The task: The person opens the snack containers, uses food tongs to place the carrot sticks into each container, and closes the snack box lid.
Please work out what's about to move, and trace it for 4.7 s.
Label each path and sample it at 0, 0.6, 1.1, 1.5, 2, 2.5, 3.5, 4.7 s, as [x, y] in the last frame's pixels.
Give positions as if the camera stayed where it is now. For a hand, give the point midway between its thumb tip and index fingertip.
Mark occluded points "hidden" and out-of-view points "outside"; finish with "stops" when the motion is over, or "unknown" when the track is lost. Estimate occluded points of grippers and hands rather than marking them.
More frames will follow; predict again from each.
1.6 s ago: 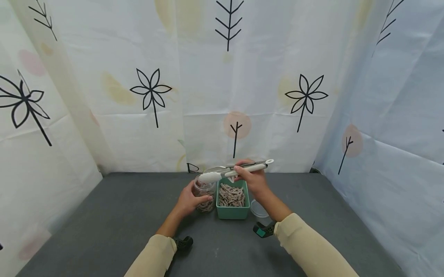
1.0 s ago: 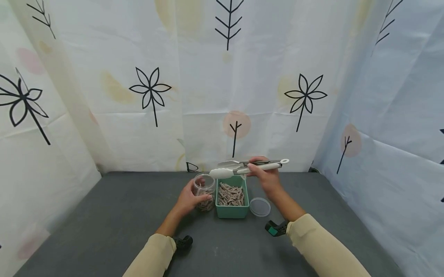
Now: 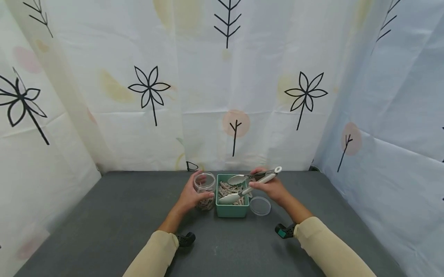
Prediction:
white and steel food tongs: [251, 185] [248, 184] [247, 185] [248, 183] [253, 179] [256, 172] [237, 164] [244, 164]
bunch of pale snack sticks: hidden hidden hidden hidden [226, 185] [226, 176] [204, 170] hidden
right hand: [249, 180] [245, 181] [243, 182] [244, 181] [250, 177] [254, 170] [235, 162] [243, 160]

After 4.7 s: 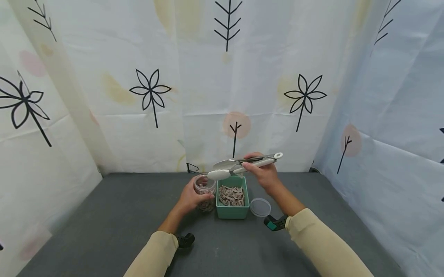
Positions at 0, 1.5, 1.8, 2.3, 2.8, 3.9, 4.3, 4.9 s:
white and steel food tongs: [244, 165] [249, 184] [249, 183] [250, 181] [254, 172] [238, 164] [234, 166] [248, 165]
bunch of pale snack sticks: hidden hidden hidden [226, 187] [226, 178] [206, 173] [203, 182] hidden
right hand: [243, 162] [246, 182] [246, 181] [248, 178] [252, 170] [235, 161] [232, 163] [247, 161]

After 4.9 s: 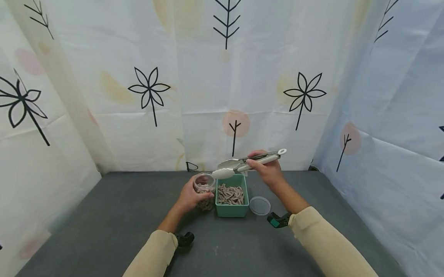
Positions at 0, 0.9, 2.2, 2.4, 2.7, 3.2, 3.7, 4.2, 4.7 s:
white and steel food tongs: [248, 163] [249, 183] [246, 182] [248, 182] [251, 179] [253, 169] [243, 162] [232, 166] [242, 166]
bunch of pale snack sticks: hidden hidden hidden [224, 186] [226, 183] [227, 172] [212, 164] [202, 180] hidden
right hand: [247, 159] [248, 178] [243, 181] [245, 180] [248, 177] [250, 167] [240, 159] [230, 163] [242, 162]

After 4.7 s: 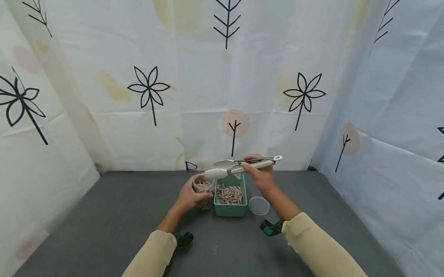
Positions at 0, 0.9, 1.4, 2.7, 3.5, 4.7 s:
white and steel food tongs: [241, 166] [251, 178] [247, 177] [246, 178] [249, 169] [230, 156]
bunch of pale snack sticks: hidden hidden hidden [230, 187] [226, 179] [203, 167]
right hand: [242, 162] [248, 173] [242, 175] [243, 177] [246, 167] [227, 153]

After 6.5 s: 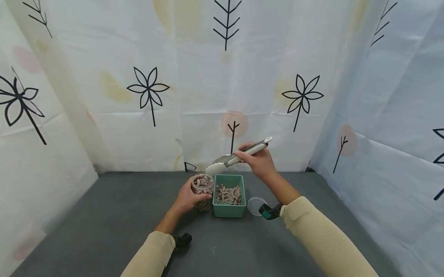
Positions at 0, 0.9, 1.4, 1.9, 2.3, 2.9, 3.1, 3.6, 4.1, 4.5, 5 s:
white and steel food tongs: [238, 156] [250, 181] [248, 184] [245, 186] [243, 184] [245, 182] [245, 182] [249, 175] [249, 162] [237, 157] [228, 162]
bunch of pale snack sticks: hidden hidden hidden hidden [222, 188] [222, 187] [222, 187] [227, 180] [225, 164] [210, 159] [201, 165]
right hand: [236, 152] [246, 176] [244, 181] [244, 183] [241, 182] [241, 181] [242, 180] [247, 173] [246, 159] [234, 153] [226, 159]

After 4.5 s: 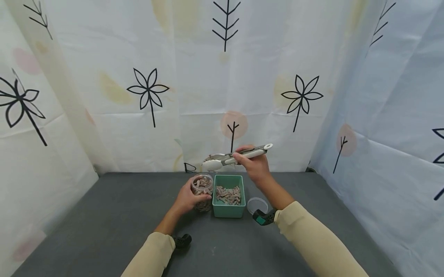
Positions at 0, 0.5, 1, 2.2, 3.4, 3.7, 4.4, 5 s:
white and steel food tongs: [237, 157] [228, 163] [230, 171] [252, 176] [243, 184] [241, 182] [246, 177] [248, 163]
bunch of pale snack sticks: [210, 159] [201, 165] [201, 175] hidden hidden hidden hidden hidden
bunch of pale snack sticks: hidden hidden hidden hidden hidden [221, 188] [223, 186] [222, 166]
right hand: [233, 153] [226, 160] [228, 167] [252, 172] [241, 181] [239, 181] [244, 175] [245, 160]

